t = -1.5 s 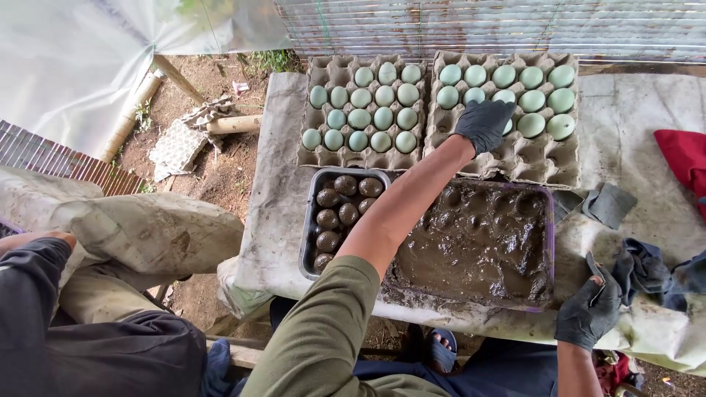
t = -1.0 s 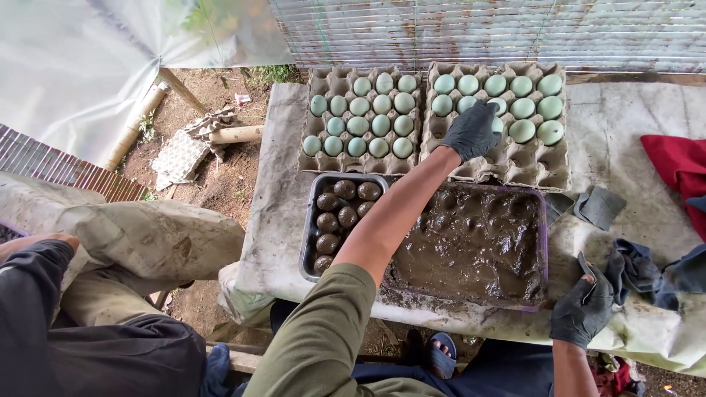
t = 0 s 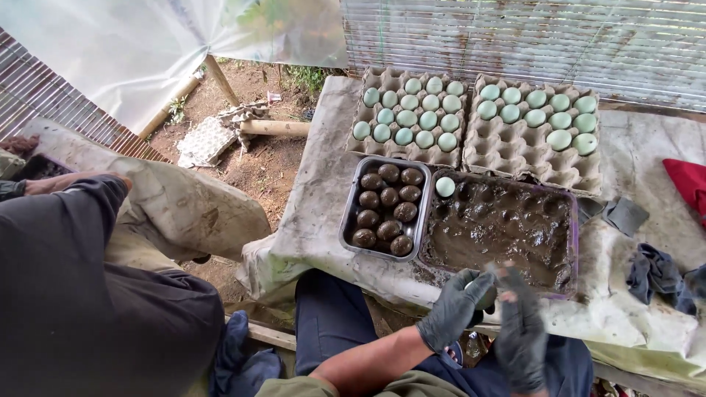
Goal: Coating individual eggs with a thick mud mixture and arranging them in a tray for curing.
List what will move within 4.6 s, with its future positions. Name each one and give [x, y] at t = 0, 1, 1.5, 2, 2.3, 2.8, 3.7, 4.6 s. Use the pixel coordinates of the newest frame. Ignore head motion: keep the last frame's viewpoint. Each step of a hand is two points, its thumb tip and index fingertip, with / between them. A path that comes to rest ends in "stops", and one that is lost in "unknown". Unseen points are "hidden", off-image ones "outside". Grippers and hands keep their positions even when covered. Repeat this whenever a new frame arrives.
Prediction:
pale blue-green duck egg: [480, 292] [472, 287] [462, 279] [465, 282] [465, 300] [466, 293] [464, 279] [473, 302]
small grey piece of sandpaper: [495, 280] [483, 284] [474, 285] [472, 289] [472, 282] [476, 290] [465, 297] [484, 289]
left hand: [490, 275]/[492, 280] [468, 271]/[479, 278] [455, 263]/[466, 266] [462, 266]/[470, 272] [461, 277]/[468, 282] [467, 276]/[476, 286] [455, 260]/[465, 269] [468, 279]/[474, 283]
right hand: [507, 292]/[499, 270] [480, 323]/[490, 285] [469, 325]/[480, 288] [474, 331]/[479, 293] [482, 314]/[479, 277] [479, 317]/[482, 283] [468, 330]/[476, 293] [491, 313]/[487, 277]

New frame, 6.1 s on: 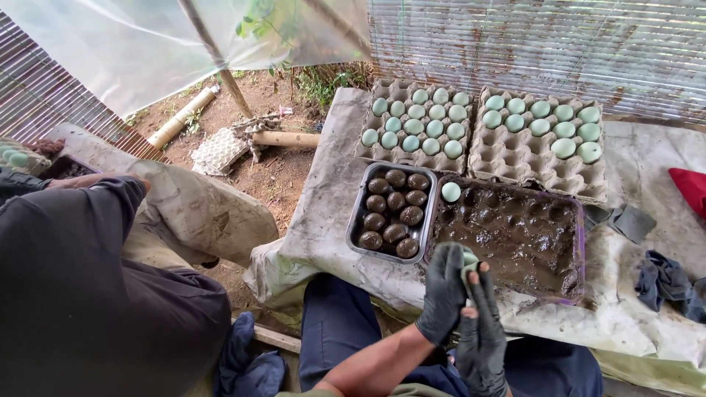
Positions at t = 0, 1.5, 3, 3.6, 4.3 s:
pale blue-green duck egg: [466, 261] [477, 282] [474, 265] [473, 269] [475, 279]
small grey piece of sandpaper: [468, 276] [490, 267] [483, 272] [517, 269] [484, 269]
left hand: [460, 248]/[468, 254] [485, 269]/[490, 273] [465, 244]/[478, 257] [467, 250]/[474, 252] [474, 260]/[482, 271]
right hand: [469, 311]/[475, 277] [494, 296]/[495, 260] [482, 306]/[491, 271] [520, 292]/[524, 267] [492, 294]/[492, 259]

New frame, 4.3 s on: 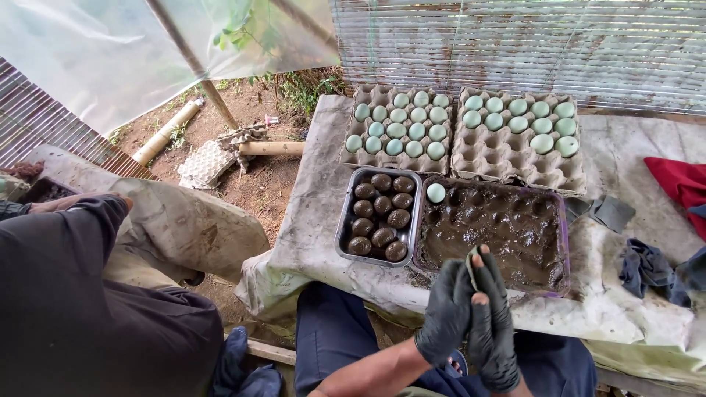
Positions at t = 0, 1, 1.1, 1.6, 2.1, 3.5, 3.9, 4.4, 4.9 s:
pale blue-green duck egg: [463, 280] [466, 291] [469, 285] [461, 273] [457, 267] [459, 287] [456, 283] stops
small grey piece of sandpaper: [471, 270] [470, 268] [479, 268] [467, 283] [456, 282] [468, 278] [463, 280] [473, 282] [470, 280]
left hand: [461, 262]/[470, 272] [471, 274]/[484, 277] [460, 263]/[471, 271] [454, 259]/[459, 261] [446, 248]/[456, 260] [462, 273]/[471, 279] [455, 268]/[462, 278] [463, 272]/[465, 277] [461, 266]/[466, 270]
right hand: [480, 295]/[478, 259] [483, 294]/[476, 262] [490, 286]/[485, 256] [467, 320]/[476, 283] [456, 319]/[462, 285] [475, 304]/[475, 273] [470, 306]/[472, 275] [465, 309]/[477, 274] [474, 306]/[476, 274]

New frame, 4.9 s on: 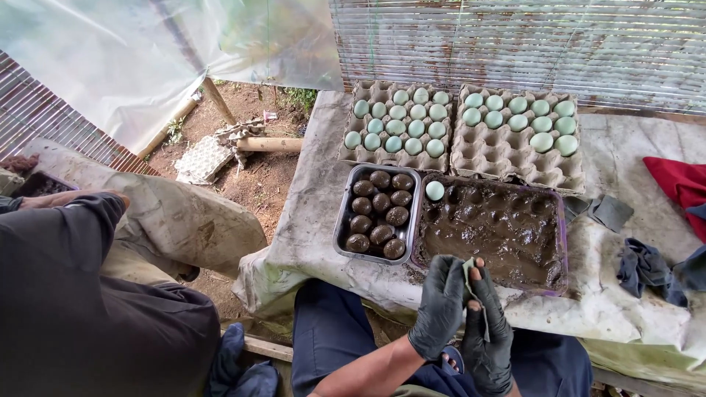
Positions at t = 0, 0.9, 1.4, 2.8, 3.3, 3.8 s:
pale blue-green duck egg: [458, 278] [465, 285] [463, 285] [472, 297] [467, 289] [467, 288]
left hand: [460, 264]/[464, 268] [472, 275]/[478, 277] [466, 272]/[475, 278] [468, 277]/[470, 280] [470, 275]/[477, 286] [472, 274]/[479, 279]
right hand: [473, 304]/[475, 272] [479, 300]/[479, 269] [478, 301]/[475, 270] [492, 300]/[483, 267] [484, 301]/[479, 267] [482, 306]/[484, 272]

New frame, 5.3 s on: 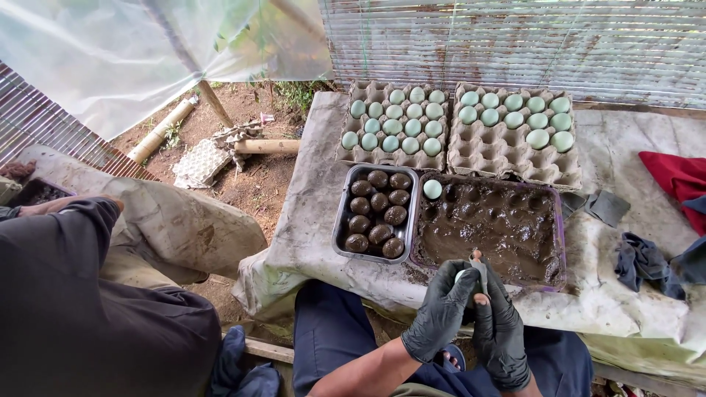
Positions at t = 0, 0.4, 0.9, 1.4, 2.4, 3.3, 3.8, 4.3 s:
pale blue-green duck egg: [463, 279] [455, 282] [451, 277] [454, 269] [471, 258] [454, 256] [459, 261] [455, 252]
small grey piece of sandpaper: [480, 273] [475, 274] [461, 277] [454, 280] [481, 249] [468, 262] [469, 261] [457, 264]
left hand: [473, 272]/[480, 273] [462, 263]/[463, 270] [449, 257]/[455, 265] [447, 257]/[459, 267] [473, 250]/[478, 252] [462, 243]/[461, 246] [466, 250]/[469, 255] [451, 238]/[455, 244]
right hand: [479, 298]/[481, 262] [474, 300]/[478, 265] [460, 305]/[468, 270] [458, 307]/[460, 273] [484, 270]/[485, 239] [470, 292]/[477, 250] [478, 298]/[477, 250] [464, 298]/[457, 265]

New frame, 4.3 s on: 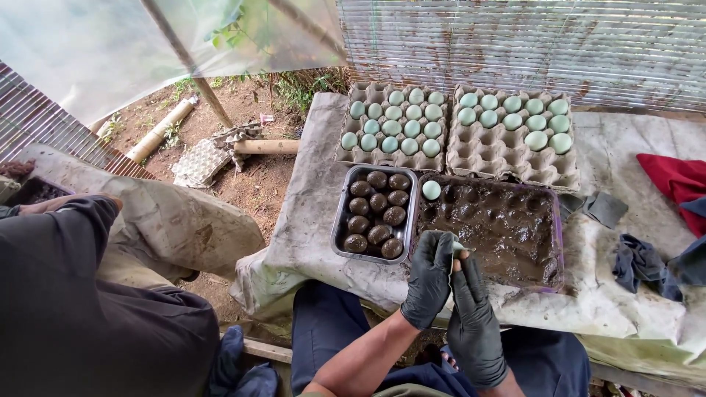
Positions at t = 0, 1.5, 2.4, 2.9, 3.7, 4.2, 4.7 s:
pale blue-green duck egg: [453, 253] [453, 264] [448, 265] [452, 274] [444, 257] [450, 271] [451, 257]
left hand: [449, 238]/[453, 245] [461, 253]/[460, 257] [449, 250]/[451, 229] [450, 258]/[454, 231] [440, 241]/[450, 253] [446, 248]/[452, 254] [444, 241]/[454, 249]
right hand: [462, 298]/[455, 265] [466, 295]/[472, 264] [457, 297]/[459, 266] [466, 289]/[460, 257] [449, 295]/[449, 266] [462, 287]/[465, 259] [461, 294]/[464, 268]

